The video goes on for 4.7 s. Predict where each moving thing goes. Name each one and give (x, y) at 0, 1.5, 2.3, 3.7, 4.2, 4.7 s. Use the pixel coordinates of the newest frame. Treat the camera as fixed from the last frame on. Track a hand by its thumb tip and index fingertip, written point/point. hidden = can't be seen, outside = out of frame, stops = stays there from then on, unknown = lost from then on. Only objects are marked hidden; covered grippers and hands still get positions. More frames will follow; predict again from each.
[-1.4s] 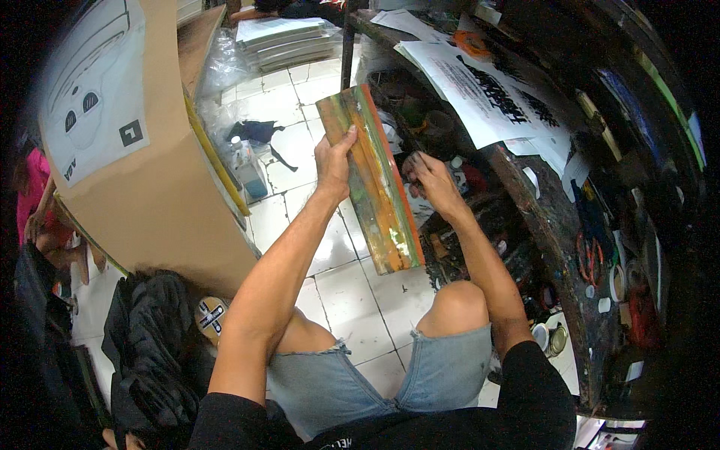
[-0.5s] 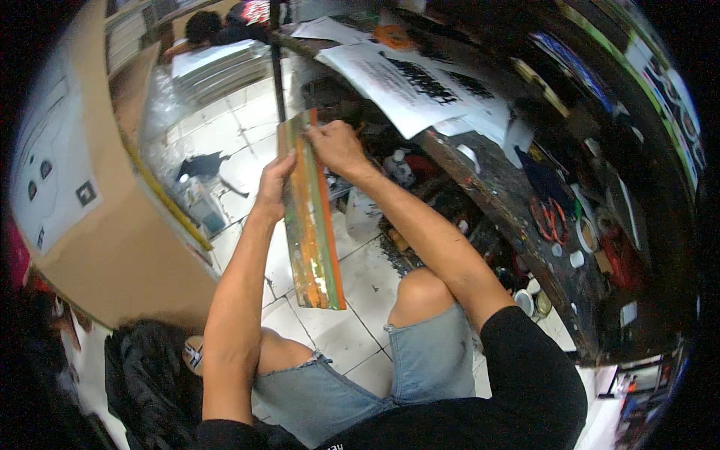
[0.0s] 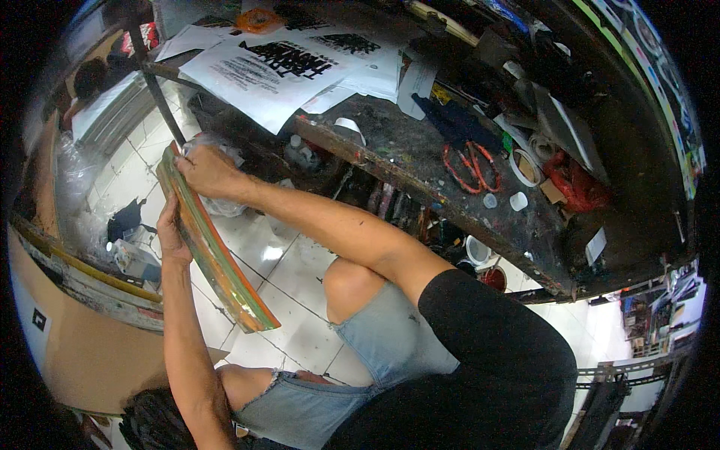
paint-stained wooden squeegee: (212, 247) (124, 394) (194, 30) hidden hidden hidden
green screen-printing frame: hidden (583, 8) (583, 8) (583, 8) (585, 15) (570, 22)
small dark scrap of rag: (180, 160) hidden (578, 355) hidden hidden hidden

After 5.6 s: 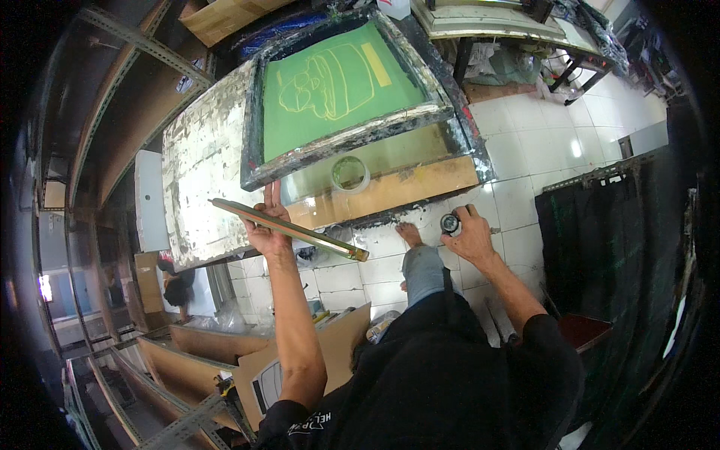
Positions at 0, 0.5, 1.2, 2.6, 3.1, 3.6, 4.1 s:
paint-stained wooden squeegee: (290, 229) (302, 225) (301, 264) (228, 216) stops
roll of clear tape: (350, 174) (350, 174) (355, 180) (195, 200) (166, 217) (171, 225) (180, 226)
small dark can: (450, 223) (429, 146) (421, 148) hidden hidden hidden hidden
left hand: (238, 211)/(257, 207) (253, 212)/(273, 209) (258, 273)/(266, 254) (208, 216)/(215, 218) (216, 216)/(220, 227) (177, 215)/(186, 213) (189, 219)/(192, 217)
right hand: (450, 230)/(459, 213) (421, 150)/(434, 140) (376, 191)/(367, 181) (218, 194)/(218, 191) (189, 211)/(189, 207) (193, 222)/(193, 217) (202, 222)/(202, 214)

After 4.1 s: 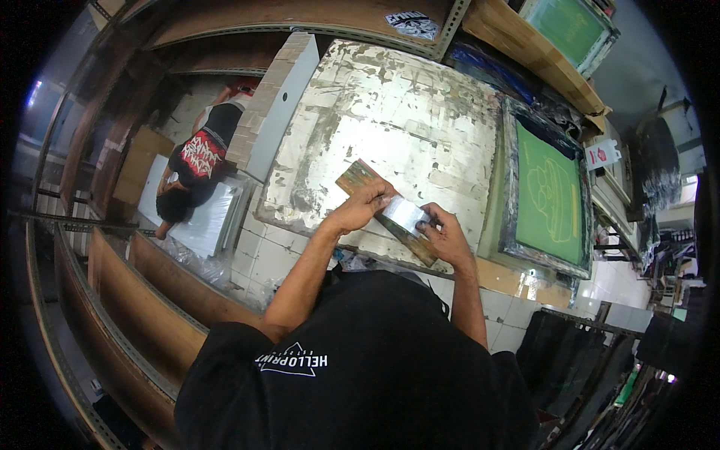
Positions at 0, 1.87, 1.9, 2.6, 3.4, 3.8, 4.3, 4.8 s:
roll of clear tape: (405, 215) (442, 238) (441, 238) (449, 257) (456, 266) (463, 268) (465, 274) (466, 296)
left hand: (389, 200)/(394, 201) (360, 190)/(351, 193) (360, 190)/(352, 193) (349, 185)/(345, 184) (354, 175)/(349, 176) (354, 169)/(350, 169) (366, 171)/(362, 173) (392, 173)/(385, 171)
right hand: (420, 225)/(422, 214) (450, 253)/(457, 235) (449, 253)/(456, 235) (454, 266)/(463, 248) (447, 271)/(461, 256) (457, 271)/(470, 261) (465, 277)/(469, 271) (475, 279)/(475, 275)

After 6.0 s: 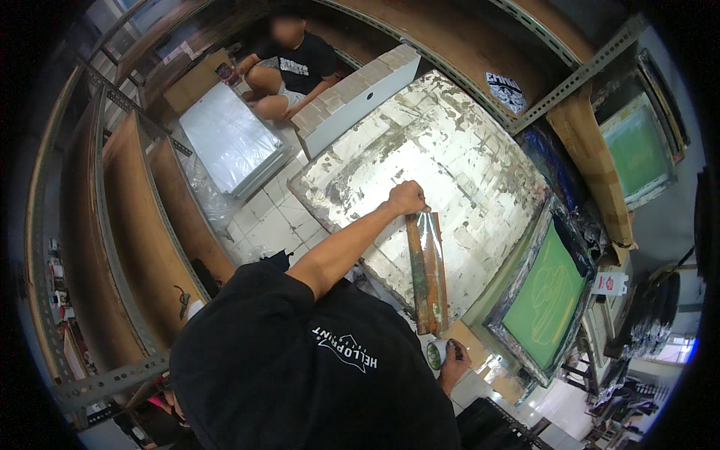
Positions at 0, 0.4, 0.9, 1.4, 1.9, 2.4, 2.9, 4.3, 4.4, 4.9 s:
roll of clear tape: (436, 354) (434, 352) (426, 349) (420, 339) (426, 347) (426, 346) (425, 346) (427, 347) stops
left hand: (428, 212)/(420, 205) (430, 208)/(423, 201) (426, 203)/(418, 198) (418, 188)/(411, 186) (422, 199)/(414, 196) (422, 200)/(412, 194) (421, 198)/(412, 193) (422, 200)/(413, 195) (425, 201)/(414, 195) (427, 208)/(417, 201)
right hand: (451, 344)/(452, 341) (448, 340)/(448, 338) (439, 335)/(440, 334) (434, 325)/(437, 327) (441, 332)/(439, 334) (442, 331)/(439, 334) (440, 331)/(439, 334) (442, 331)/(444, 336) (444, 332)/(447, 337) (453, 333)/(455, 339)

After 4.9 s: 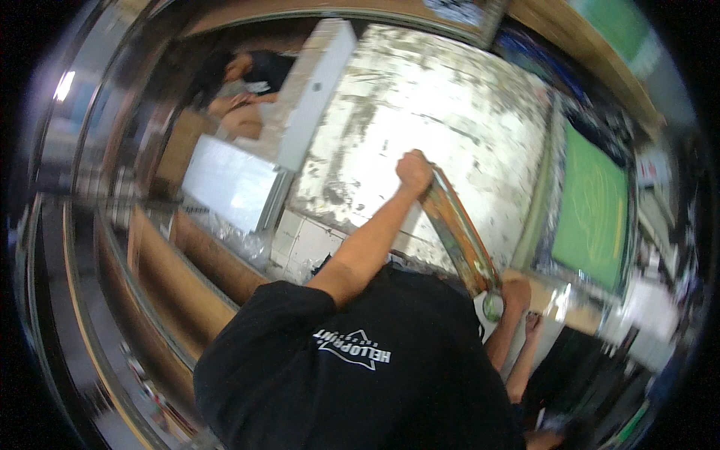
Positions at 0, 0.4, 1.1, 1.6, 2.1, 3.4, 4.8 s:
paint-stained wooden squeegee: (460, 233) (460, 233) (460, 233) (460, 233) (460, 233) (460, 233) (411, 238)
roll of clear tape: (492, 305) (499, 305) (498, 306) (499, 305) (498, 307) (461, 297) (460, 298)
left hand: (433, 164)/(420, 161) (444, 167)/(434, 166) (452, 168)/(440, 177) (455, 169)/(448, 175) (448, 187)/(439, 185) (379, 187)/(354, 169) (407, 211)/(405, 209)
right hand: (508, 281)/(513, 286) (512, 280)/(519, 283) (512, 283)/(517, 287) (512, 282)/(517, 288) (509, 283)/(517, 287) (474, 271)/(480, 272) (469, 276)/(477, 279)

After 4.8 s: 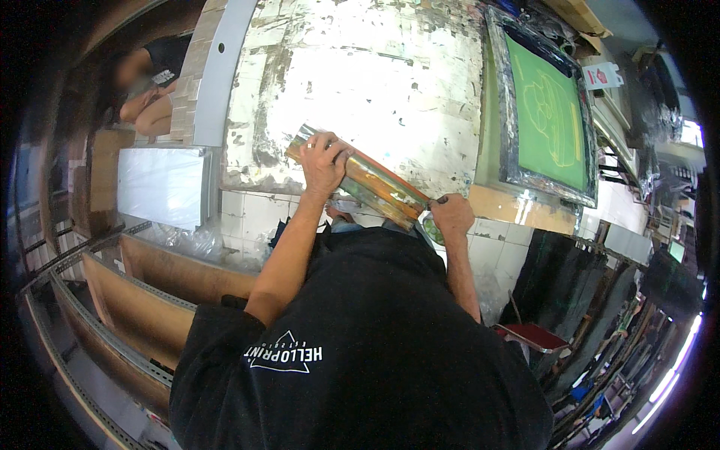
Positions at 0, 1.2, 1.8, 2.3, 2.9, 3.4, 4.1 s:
left hand: (349, 152)/(346, 150) (386, 183)/(390, 172) (324, 139)/(311, 124) (317, 124)/(307, 125) (335, 129)/(322, 122) (420, 207)/(418, 200) (391, 184)/(392, 176)

